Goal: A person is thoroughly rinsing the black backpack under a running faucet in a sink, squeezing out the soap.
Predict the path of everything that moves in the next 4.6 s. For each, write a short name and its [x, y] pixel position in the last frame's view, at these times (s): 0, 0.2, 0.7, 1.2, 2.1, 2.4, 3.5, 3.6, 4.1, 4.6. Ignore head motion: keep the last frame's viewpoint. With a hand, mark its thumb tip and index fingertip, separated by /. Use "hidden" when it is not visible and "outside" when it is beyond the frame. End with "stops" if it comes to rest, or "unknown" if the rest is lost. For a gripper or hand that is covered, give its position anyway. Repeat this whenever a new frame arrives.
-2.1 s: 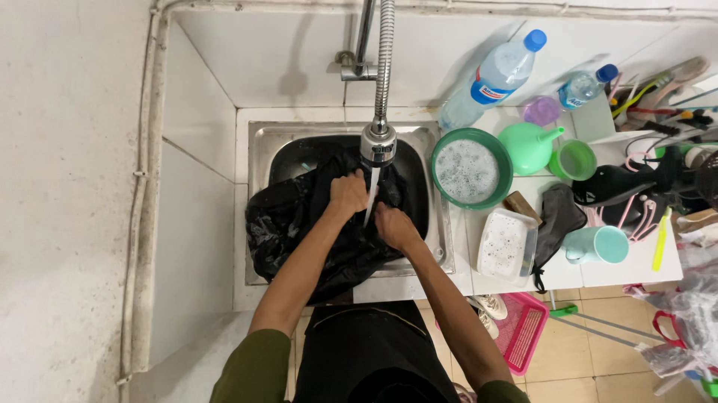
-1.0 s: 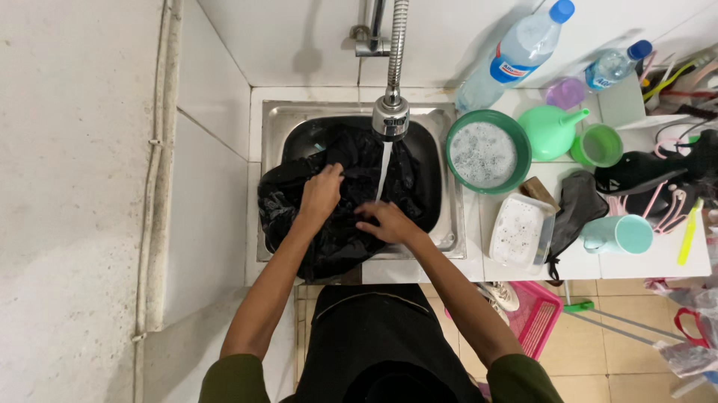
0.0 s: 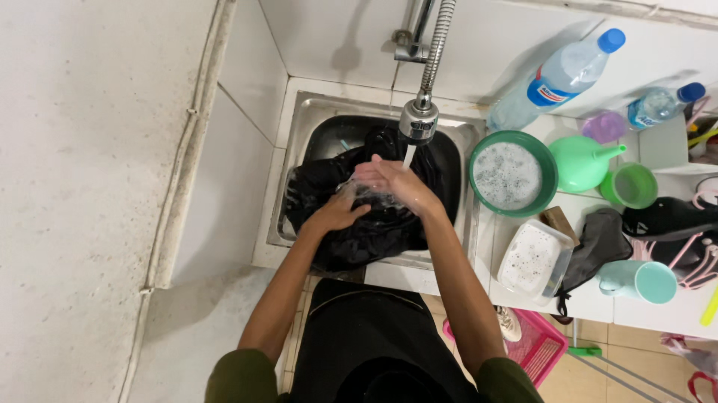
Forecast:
black backpack: [357, 207] [357, 200] [395, 195] [393, 199] [391, 164] [387, 155] [371, 161] [368, 162] [381, 183] [341, 139]
left hand: [376, 204]/[358, 196] [316, 219]/[281, 211] [403, 224]/[397, 221] [394, 176]/[390, 178] [383, 148]/[366, 134] [359, 121]/[324, 124] [319, 137]/[293, 134] [320, 146]/[284, 147] [355, 172]/[352, 202] [294, 109]/[284, 110]
right hand: [375, 158]/[363, 172] [387, 167]/[371, 179] [395, 162]/[391, 178] [388, 156]/[387, 142] [423, 150]/[449, 121] [398, 183]/[396, 182] [389, 150]/[380, 183] [384, 165]/[370, 179] [380, 136]/[362, 153] [404, 193]/[406, 203]

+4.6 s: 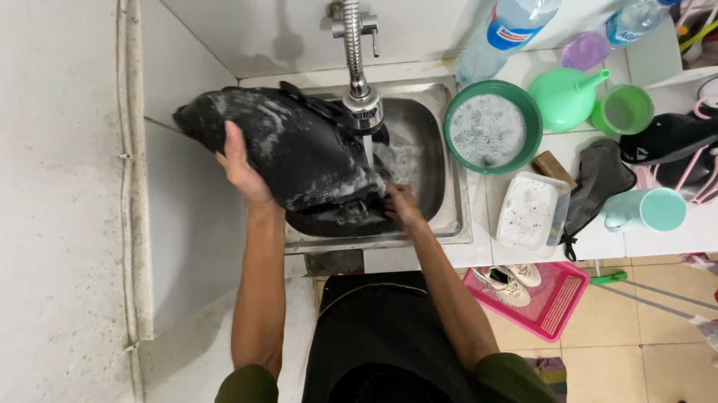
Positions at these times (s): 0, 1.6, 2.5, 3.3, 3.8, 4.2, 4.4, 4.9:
black backpack: [289, 151] [322, 161] [318, 179] [318, 179] [309, 176] [311, 169] stops
dark scrub brush with white bristles: hidden hidden [378, 188] [368, 188] [357, 192] [362, 181] [363, 177] hidden
left hand: [233, 131]/[230, 131] [296, 178]/[266, 164] [363, 154]/[375, 158] [357, 145]/[359, 163] [278, 212]/[257, 212] [269, 216]/[286, 211] [274, 211]/[285, 213] [281, 216]/[283, 215]
right hand: [383, 180]/[390, 188] [316, 255]/[322, 240] [382, 145]/[362, 153] [355, 162]/[360, 185] [347, 191]/[358, 182] [372, 190]/[381, 184] [354, 183]/[370, 174] [386, 170]/[389, 160]

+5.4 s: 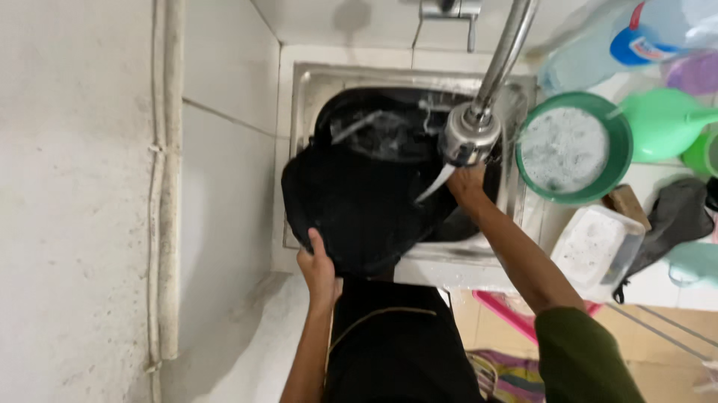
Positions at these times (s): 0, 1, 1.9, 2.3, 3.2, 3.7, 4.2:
black backpack: [368, 190] [352, 201] [345, 208] [358, 193] [335, 203] [349, 200] [372, 195]
dark scrub brush with white bristles: hidden [383, 163] [342, 174] [322, 179] hidden hidden [368, 230]
left hand: [314, 240]/[327, 235] [312, 233]/[311, 230] [303, 246]/[305, 239] [293, 219]/[302, 228] [275, 240]/[290, 260] [275, 238]/[288, 255] [332, 245]/[312, 246]
right hand: [423, 174]/[427, 157] [375, 186]/[368, 172] [406, 145]/[410, 127] [319, 192]/[315, 177] [379, 137]/[380, 122] [406, 139]/[401, 130] [368, 239]/[359, 224]

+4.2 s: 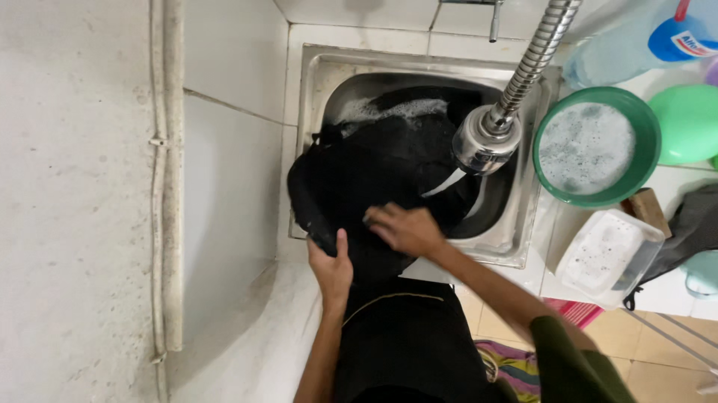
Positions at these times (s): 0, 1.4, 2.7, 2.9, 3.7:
black backpack: [379, 185] [425, 176] [393, 179] [395, 197] [377, 189]
dark scrub brush with white bristles: [374, 218] hidden [450, 214] hidden hidden
left hand: [336, 233]/[317, 232] [465, 191]/[452, 191] [412, 204]/[396, 179] [405, 226]/[399, 222] [348, 229]/[364, 238]
right hand: [373, 228]/[365, 212] [503, 170]/[495, 174] [442, 219]/[450, 188] [403, 179]/[404, 164] [399, 173]/[401, 165]

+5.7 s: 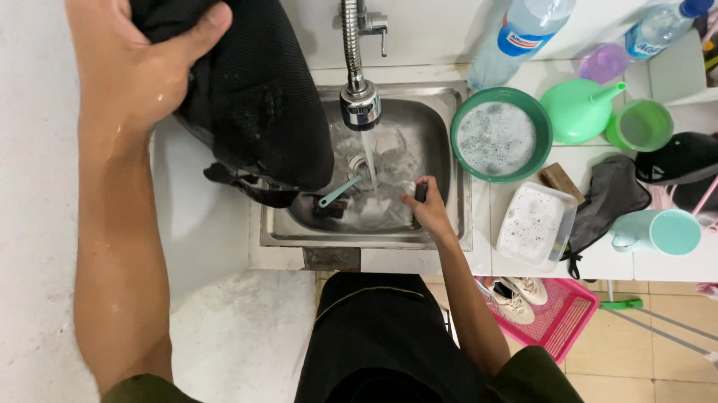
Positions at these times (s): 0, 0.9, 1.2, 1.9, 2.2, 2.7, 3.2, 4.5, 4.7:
black backpack: hidden [350, 200] [352, 180] [339, 184] [343, 185] [337, 191] [347, 207] [344, 204] [338, 205]
dark scrub brush with white bristles: [418, 194] hidden hidden [366, 214] [335, 233] hidden hidden hidden hidden
right hand: [403, 200]/[416, 195] [402, 177]/[395, 165] [404, 201]/[410, 171] [359, 215]/[366, 200] [342, 240]/[338, 226] [338, 207]/[335, 195] [350, 142]/[355, 138] [364, 146]/[373, 141] [388, 175]/[398, 167]

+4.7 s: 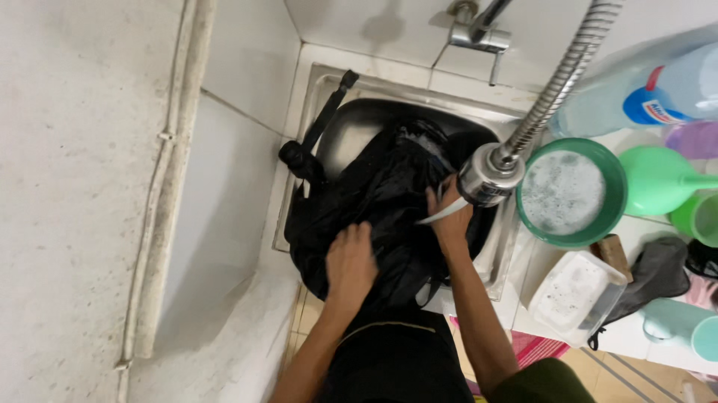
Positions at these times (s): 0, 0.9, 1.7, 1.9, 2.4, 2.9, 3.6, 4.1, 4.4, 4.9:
black backpack: [370, 218] [378, 224] [367, 223] [374, 228] [366, 235] [370, 236] [362, 241] [378, 240] [371, 228] [438, 194]
dark scrub brush with white bristles: hidden [412, 218] [409, 228] [412, 234] [442, 223] [475, 211] [475, 211] [475, 211] [475, 211] hidden
left hand: [371, 263]/[366, 236] [362, 216]/[383, 195] [321, 228]/[342, 209] [342, 248]/[320, 235] [309, 281]/[299, 277] [341, 252]/[333, 242] [339, 292]/[320, 256] [383, 257]/[362, 225] [336, 257]/[310, 247] [466, 215]/[444, 160]
right hand: [429, 193]/[443, 188] [402, 216]/[417, 199] [404, 235]/[406, 224] [405, 238]/[404, 228] [448, 206]/[457, 186] [405, 194]/[390, 204] [406, 215]/[385, 219] [444, 200]/[408, 210] [424, 197]/[393, 206] [466, 207]/[462, 191]

